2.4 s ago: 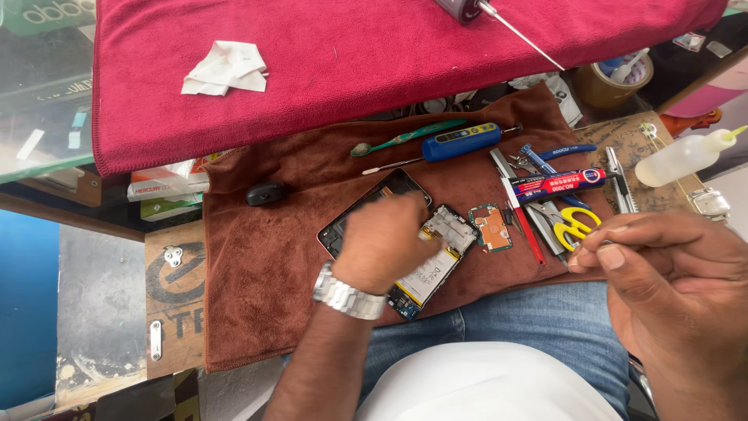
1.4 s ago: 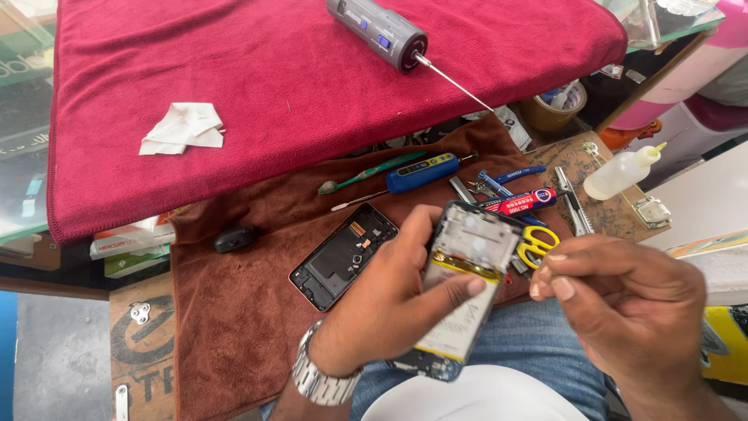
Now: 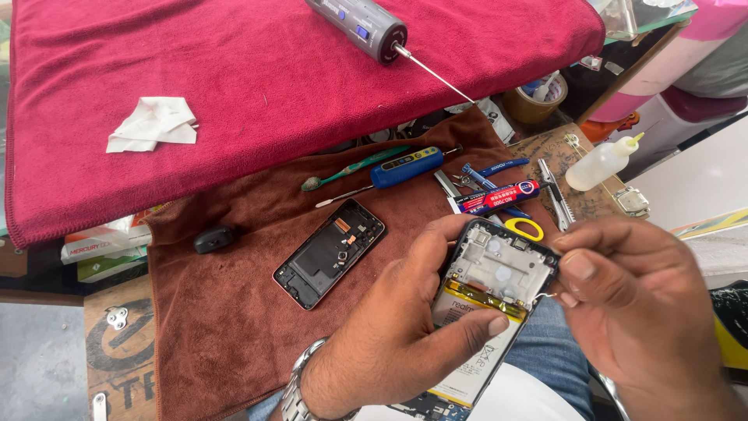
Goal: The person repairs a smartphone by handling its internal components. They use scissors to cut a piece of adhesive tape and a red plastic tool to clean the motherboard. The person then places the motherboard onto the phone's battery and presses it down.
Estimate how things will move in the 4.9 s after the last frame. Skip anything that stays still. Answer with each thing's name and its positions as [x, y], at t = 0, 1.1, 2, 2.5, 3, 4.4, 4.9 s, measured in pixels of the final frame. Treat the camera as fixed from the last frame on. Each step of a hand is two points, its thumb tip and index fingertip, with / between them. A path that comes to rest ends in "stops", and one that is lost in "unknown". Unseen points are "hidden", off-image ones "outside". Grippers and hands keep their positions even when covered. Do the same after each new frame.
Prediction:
opened phone body with battery: [479, 316] [492, 322] [493, 323] [492, 320] [497, 309] [518, 286] [512, 284]
left hand: [502, 325]/[481, 225] [513, 342]/[491, 236] [515, 337]/[500, 237] [513, 338]/[493, 238] [513, 335]/[493, 236] [515, 317]/[505, 239] [511, 318]/[503, 234]
right hand: [582, 259]/[568, 242] [533, 262]/[546, 245] [541, 263]/[550, 248] [532, 261]/[541, 245] [534, 262]/[540, 248] [553, 261]/[539, 242] [543, 254]/[527, 236]

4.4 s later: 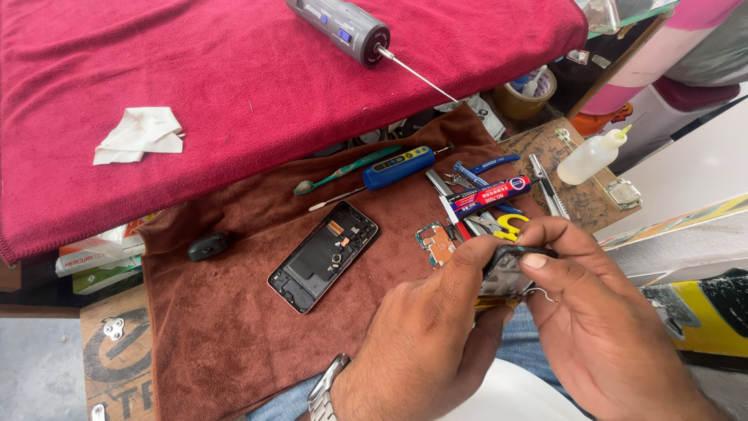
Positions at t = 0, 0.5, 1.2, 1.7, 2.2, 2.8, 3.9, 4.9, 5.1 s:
opened phone body with battery: [503, 287] [498, 284] [351, 277] [395, 286] [390, 287] [370, 288] stops
green and copper motherboard: [436, 243] [436, 243] [436, 243] [436, 243] [427, 248] [443, 261] hidden hidden [292, 283]
red and blue glue tube: [490, 195] [490, 195] [490, 195] [490, 195] [497, 194] [441, 200] stops
left hand: [501, 318]/[488, 241] [498, 319]/[487, 236] [361, 273]/[360, 212] [403, 288]/[399, 231] [392, 272]/[383, 228] [408, 253]/[415, 229] [427, 252]/[439, 229] stops
right hand: [538, 261]/[524, 242] [528, 254]/[513, 237] [550, 204]/[543, 204] [467, 264]/[458, 229] [466, 268]/[429, 223] [578, 251]/[450, 272] [459, 299]/[481, 212] [434, 301]/[484, 217] [438, 300]/[487, 223]

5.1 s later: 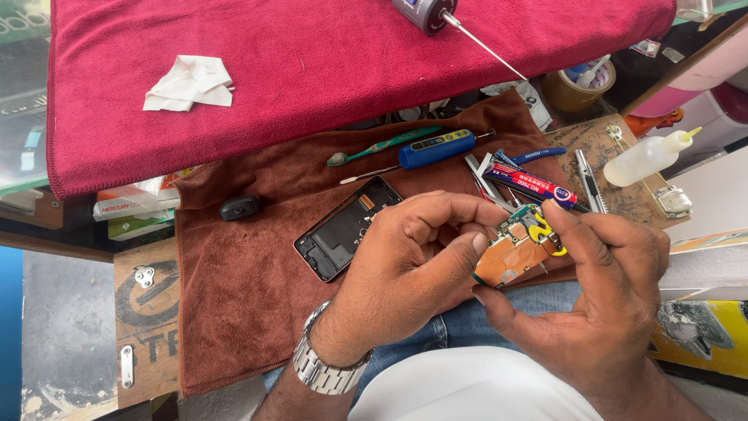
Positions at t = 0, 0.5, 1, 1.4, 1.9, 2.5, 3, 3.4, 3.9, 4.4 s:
green and copper motherboard: [517, 248] [596, 178] [501, 227] [487, 223] [501, 216] [499, 209] [456, 233] [454, 234] [460, 228] [444, 234]
left hand: [482, 240]/[499, 219] [362, 150]/[347, 168] [483, 218]/[484, 204] [467, 206]/[471, 200] [467, 199]/[474, 194] [471, 193]/[481, 189] [269, 168]/[259, 160] [264, 150]/[263, 157] [37, 195]/[55, 163] [173, 161]/[178, 141]
right hand: [483, 288]/[555, 211] [564, 215]/[675, 156] [484, 275]/[574, 187] [494, 268]/[571, 180] [549, 227]/[498, 215] [533, 225]/[493, 217] [483, 239]/[478, 226] [474, 245]/[483, 228] [476, 237]/[488, 222] [466, 248]/[477, 226]

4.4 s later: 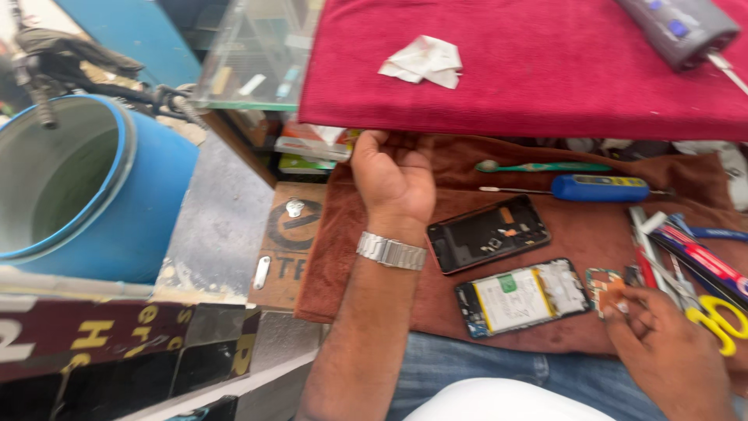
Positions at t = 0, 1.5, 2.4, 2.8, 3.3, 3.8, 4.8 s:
green and copper motherboard: [607, 290] [730, 326] stops
yellow-handled scissors: [707, 316] [742, 335] outside outside [742, 395] [740, 399] outside
tan adhesive tape sheet: hidden [652, 232] [626, 217] [653, 241] [670, 265] [680, 278] [628, 329]
left hand: [379, 125]/[389, 110] [618, 225]/[655, 214] [632, 220]/[600, 182] [666, 248]/[646, 201] [685, 274]/[658, 206] [695, 291]/[673, 218] [627, 347]/[656, 296]
right hand: [607, 313]/[630, 297] [729, 357]/outside outside [716, 382]/[718, 333] [681, 417]/[691, 353] outside/[691, 360] outside/[672, 418]

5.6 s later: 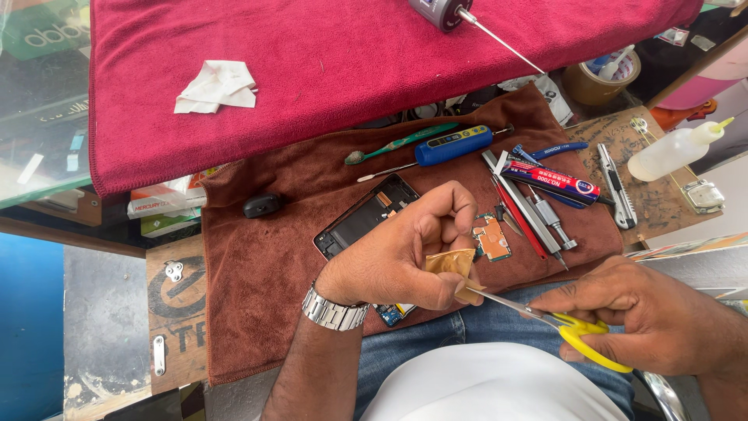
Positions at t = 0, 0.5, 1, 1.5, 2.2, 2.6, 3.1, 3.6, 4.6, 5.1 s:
yellow-handled scissors: [559, 324] [576, 299] [554, 285] [547, 291] [548, 292] [547, 292] [545, 290] [537, 286] [544, 224] [452, 186]
tan adhesive tape sheet: [453, 271] [446, 250] [460, 208] [462, 211] [464, 214] [464, 214] [463, 214] [456, 216] [561, 255] [475, 182]
left hand: [457, 285]/[463, 234] [448, 262]/[447, 211] [469, 214]/[421, 183] [473, 214]/[423, 182] [474, 217]/[424, 184] [475, 216]/[427, 186] [474, 218]/[426, 185] [468, 215]/[421, 180] [558, 268]/[565, 240] [487, 192]/[474, 187]
right hand: [574, 355]/[527, 315] [587, 337]/[556, 292] [538, 310]/[548, 247] [537, 322]/[540, 258] [537, 325]/[533, 260] [534, 323]/[527, 259] [534, 325]/[529, 262] [537, 314]/[536, 253] [532, 260]/[557, 256] [595, 201]/[595, 188]

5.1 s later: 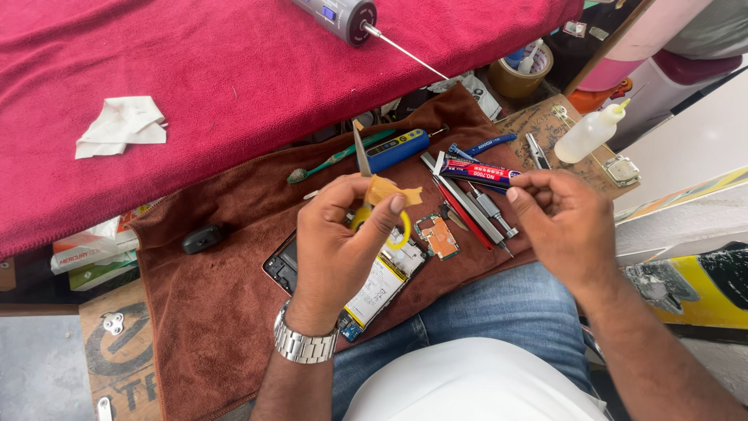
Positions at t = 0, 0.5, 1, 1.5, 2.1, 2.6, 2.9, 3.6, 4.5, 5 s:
yellow-handled scissors: [372, 199] [383, 215] [399, 228] [421, 234] [434, 233] [437, 235] [439, 235] [441, 237] [422, 230] [441, 229]
tan adhesive tape sheet: [393, 193] [417, 220] [439, 235] [459, 253] [467, 255] [470, 260] [472, 260] [471, 262] [465, 239] [475, 258]
thin red tool: [467, 218] [449, 215] [443, 197] [517, 156] [540, 160] [556, 162] [564, 165] [572, 167] [486, 229] [581, 177]
left hand: [403, 201]/[394, 197] [425, 230]/[408, 221] [444, 253]/[419, 242] [461, 271]/[448, 248] [473, 268]/[461, 245] [477, 276]/[462, 249] [477, 274]/[462, 248] [475, 277]/[462, 251] [470, 254]/[448, 222] [485, 274]/[460, 241]
right hand: [514, 195]/[513, 183] [472, 247]/[481, 238] [455, 200]/[459, 188] [536, 165]/[537, 148] [524, 164]/[535, 149] [523, 168]/[541, 157] [530, 168]/[548, 160] [527, 166]/[550, 158] [458, 262]/[451, 241] [558, 167]/[551, 160]

